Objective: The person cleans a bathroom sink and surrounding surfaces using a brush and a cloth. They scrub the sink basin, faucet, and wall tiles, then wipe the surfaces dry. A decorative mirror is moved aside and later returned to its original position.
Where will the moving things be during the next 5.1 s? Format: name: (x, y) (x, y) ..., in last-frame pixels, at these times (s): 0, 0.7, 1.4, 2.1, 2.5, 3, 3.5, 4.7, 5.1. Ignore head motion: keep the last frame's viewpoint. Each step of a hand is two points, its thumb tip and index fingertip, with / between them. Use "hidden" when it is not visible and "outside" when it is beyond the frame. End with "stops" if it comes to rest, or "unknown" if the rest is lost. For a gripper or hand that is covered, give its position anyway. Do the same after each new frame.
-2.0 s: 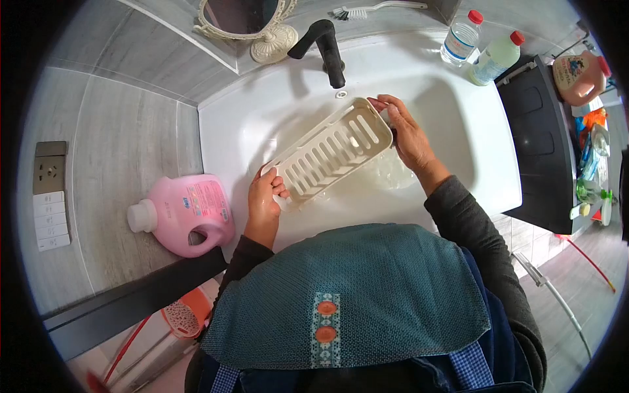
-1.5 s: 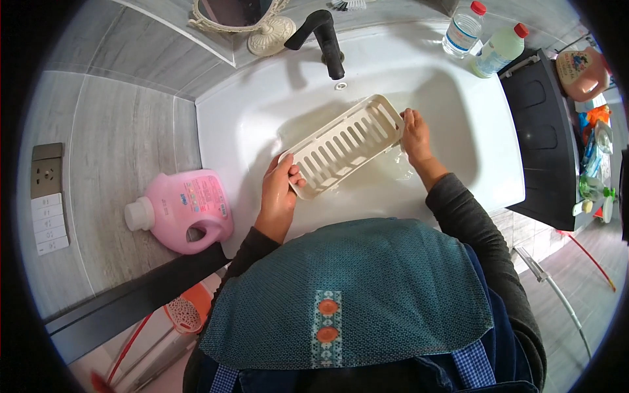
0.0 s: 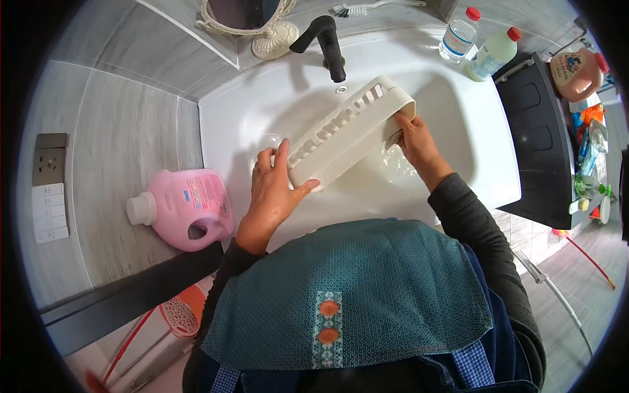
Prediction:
cream slotted plastic basket: (350, 133) (355, 142) (333, 162) (230, 120) (225, 121) (218, 121) stops
small white cloth: hidden hidden hidden hidden (341, 32) (343, 39) (346, 46) (317, 57) (318, 52)
left hand: (311, 182)/(286, 141) (309, 213)/(312, 176) (309, 233)/(285, 179) (254, 160)/(220, 147) (247, 153)/(216, 142) (269, 148)/(259, 129) (314, 125)/(314, 109) (319, 57)/(317, 55) (329, 46)/(325, 40)
right hand: (396, 112)/(390, 109) (403, 132)/(389, 118) (362, 136)/(357, 118) (295, 43)/(290, 37) (333, 16)/(336, 19) (322, 21)/(321, 16) (349, 44)/(347, 38) (474, 173)/(472, 151) (478, 172)/(472, 152)

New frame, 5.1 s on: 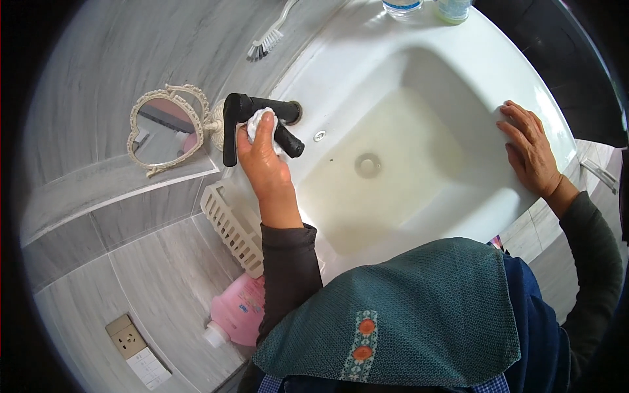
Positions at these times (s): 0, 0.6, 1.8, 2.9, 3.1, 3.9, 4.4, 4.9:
heart-shaped ornate stand mirror: (169, 130) (169, 130) (169, 130) (169, 130) (169, 130) (176, 121) (177, 122) (114, 219)
small white cloth: (261, 127) (254, 131) (258, 128) (377, 193) (337, 199) (233, 104) (259, 125) (253, 92)
left hand: (266, 113)/(259, 107) (252, 124)/(246, 116) (266, 135)/(264, 122) (383, 193)/(387, 180) (367, 192)/(369, 171) (229, 117)/(216, 119) (225, 116)/(216, 120) (179, 194)/(162, 196)
right hand: (518, 142)/(502, 123) (516, 140)/(501, 121) (520, 142)/(502, 123) (479, 169)/(470, 138) (396, 190)/(378, 159) (326, 88)/(301, 79) (347, 118)/(332, 115) (335, 72)/(325, 65)

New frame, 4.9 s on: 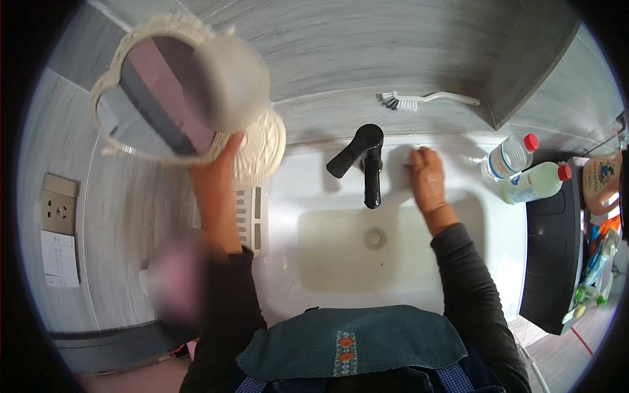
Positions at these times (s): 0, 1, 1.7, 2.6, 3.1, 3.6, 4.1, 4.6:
heart-shaped ornate stand mirror: (172, 96) (263, 266) (276, 264) (280, 267) stops
small white cloth: (412, 158) (409, 249) (391, 254) (365, 272) stops
white long-handled scrub brush: (427, 98) (427, 98) (427, 98) (411, 103) (410, 107) (375, 86) (300, 96) (297, 107)
left hand: (237, 138)/(215, 121) (289, 256)/(291, 240) (299, 262)/(298, 249) (318, 267)/(309, 252) (317, 263)/(313, 251) (322, 269)/(313, 251) stops
right hand: (415, 163)/(413, 153) (422, 224)/(418, 224) (401, 247)/(400, 244) (457, 112)/(458, 101) (464, 118)/(469, 104) (415, 91)/(414, 81) (327, 87)/(327, 80) (332, 93)/(329, 82)

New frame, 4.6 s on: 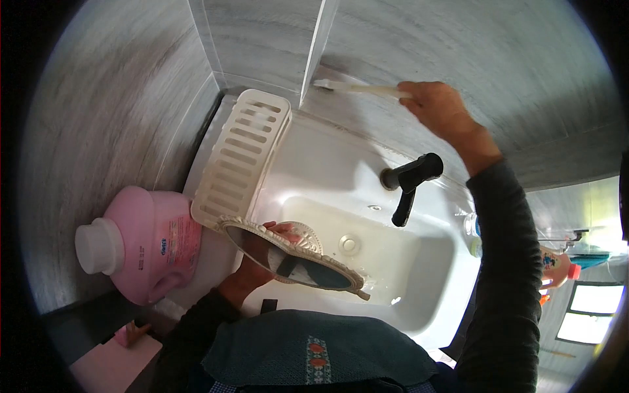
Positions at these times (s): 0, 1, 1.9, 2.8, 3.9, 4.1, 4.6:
heart-shaped ornate stand mirror: (292, 257) (290, 263) (298, 262) (297, 273) (192, 82) (192, 79) (217, 89)
white long-handled scrub brush: (366, 89) (372, 127) (411, 102) (418, 114) (432, 222) (429, 227) (431, 220)
left hand: (297, 262)/(296, 237) (299, 267)/(297, 239) (301, 270)/(297, 239) (300, 269)/(298, 255) (227, 124)/(220, 112) (220, 128)/(215, 116) (386, 277)/(390, 265)
right hand: (405, 100)/(404, 88) (417, 133)/(412, 117) (437, 127)/(438, 114) (444, 144)/(446, 131) (427, 263)/(432, 253) (420, 269)/(425, 259) (399, 268)/(415, 252)

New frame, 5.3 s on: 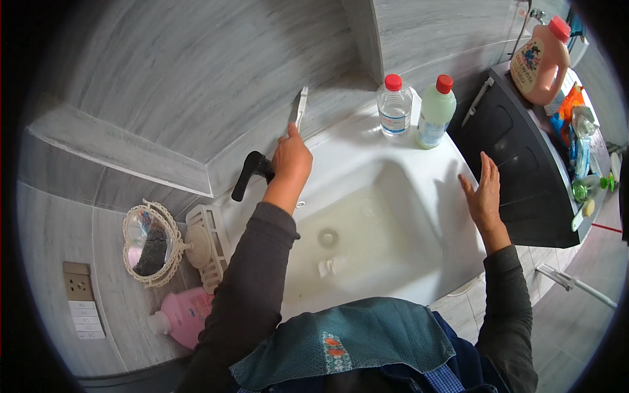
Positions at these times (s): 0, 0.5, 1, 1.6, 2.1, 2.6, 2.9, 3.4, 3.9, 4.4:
white long-handled scrub brush: (299, 116) (338, 91) (339, 85) (322, 71) (326, 80) (318, 112) (320, 92) (326, 119) (266, 114) (230, 181)
left hand: (298, 141)/(291, 125) (325, 104)/(330, 90) (331, 91)/(336, 82) (318, 81)/(321, 77) (315, 79)/(322, 80) (293, 100)/(301, 101) (309, 97)/(317, 91) (303, 96)/(312, 93) (253, 116)/(263, 106) (197, 223)/(211, 206)

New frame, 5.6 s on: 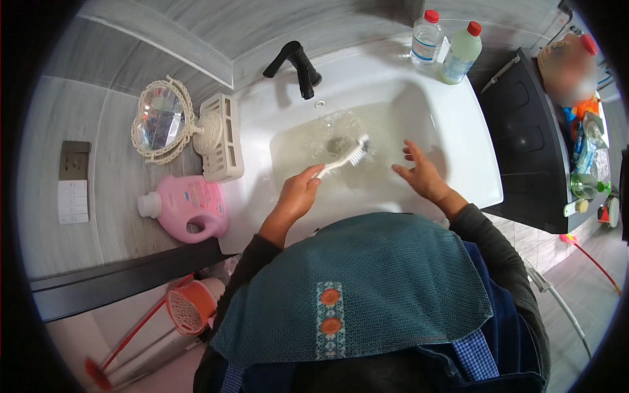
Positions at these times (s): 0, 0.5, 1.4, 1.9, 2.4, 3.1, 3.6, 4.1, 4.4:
small white cloth: (325, 175) (325, 175) (325, 175) (330, 180) (360, 151) (365, 125) (367, 69) (354, 53) (333, 76)
white long-handled scrub brush: (333, 165) (336, 183) (270, 215) (240, 212) (250, 198) (276, 186) (282, 191) (289, 192) (288, 186)
left hand: (314, 180)/(320, 167) (311, 205)/(323, 195) (262, 245)/(257, 231) (250, 249)/(244, 244) (253, 235)/(246, 227) (263, 212)/(259, 207) (264, 221)/(258, 211) (266, 221)/(260, 216) (267, 218)/(262, 215)
right hand: (391, 170)/(406, 141) (343, 147)/(345, 129) (383, 153)/(375, 143) (334, 187)/(329, 170) (358, 144)/(356, 141) (361, 126)/(366, 134) (370, 62)/(362, 61) (359, 40)/(356, 53) (338, 76)/(331, 72)

